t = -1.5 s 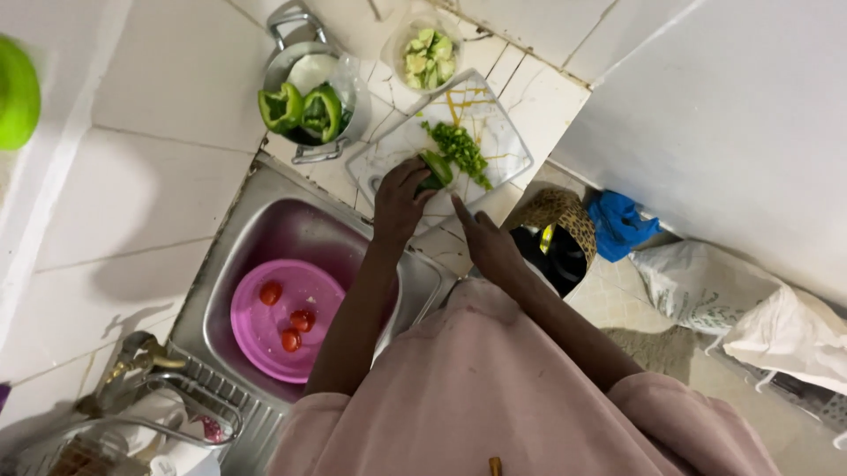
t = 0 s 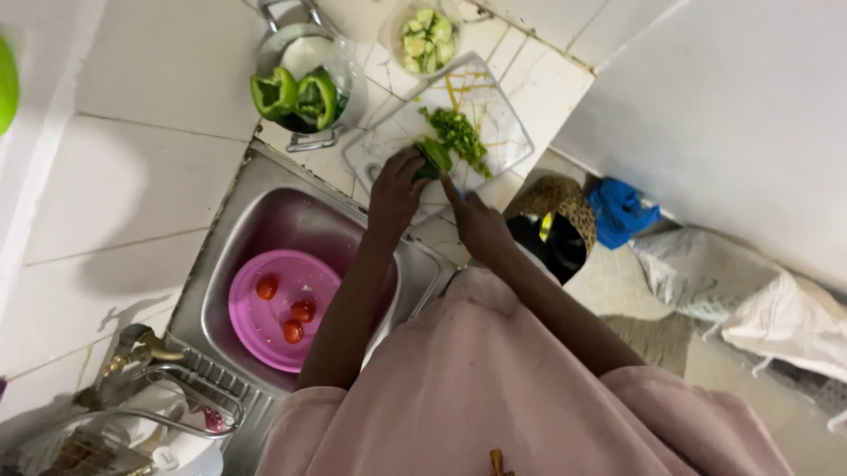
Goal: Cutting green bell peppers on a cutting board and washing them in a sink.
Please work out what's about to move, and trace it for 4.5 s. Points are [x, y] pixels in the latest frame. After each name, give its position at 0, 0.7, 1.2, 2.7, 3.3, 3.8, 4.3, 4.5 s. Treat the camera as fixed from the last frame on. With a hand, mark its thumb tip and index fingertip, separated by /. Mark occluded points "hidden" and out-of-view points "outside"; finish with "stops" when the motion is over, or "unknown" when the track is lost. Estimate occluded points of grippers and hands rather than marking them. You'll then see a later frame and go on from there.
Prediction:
kitchen knife: [438, 171] [433, 172] [439, 179] [437, 185] [433, 175] [436, 185] [415, 161] [433, 184]
right hand: [464, 215]/[443, 178] [460, 214]/[442, 179] [461, 220]/[446, 185] [459, 227]/[442, 191] [451, 217]/[437, 181] [459, 228]/[441, 191] [441, 202]/[423, 166] [460, 228]/[438, 191]

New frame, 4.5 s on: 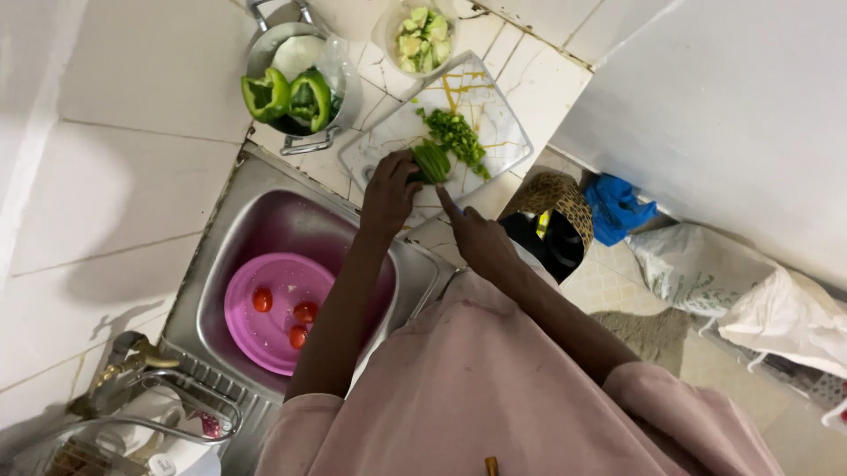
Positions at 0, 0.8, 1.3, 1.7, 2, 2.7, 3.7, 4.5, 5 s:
kitchen knife: [434, 181] [435, 174] [413, 153] [422, 164] [430, 184] [415, 168] [426, 179] [404, 154] [416, 174]
right hand: [462, 226]/[439, 189] [457, 222]/[439, 182] [435, 194]/[420, 160] [445, 206]/[429, 170] [451, 222]/[436, 187] [435, 209]/[419, 171] [444, 221]/[427, 184] [424, 200]/[410, 161] [434, 225]/[420, 183]

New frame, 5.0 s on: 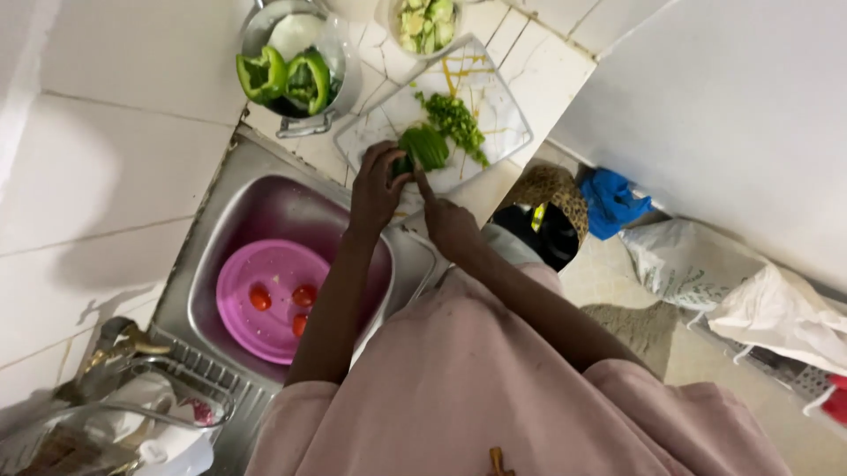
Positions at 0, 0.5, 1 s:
right hand: [432, 217]/[419, 175] [444, 216]/[427, 177] [450, 215]/[435, 179]

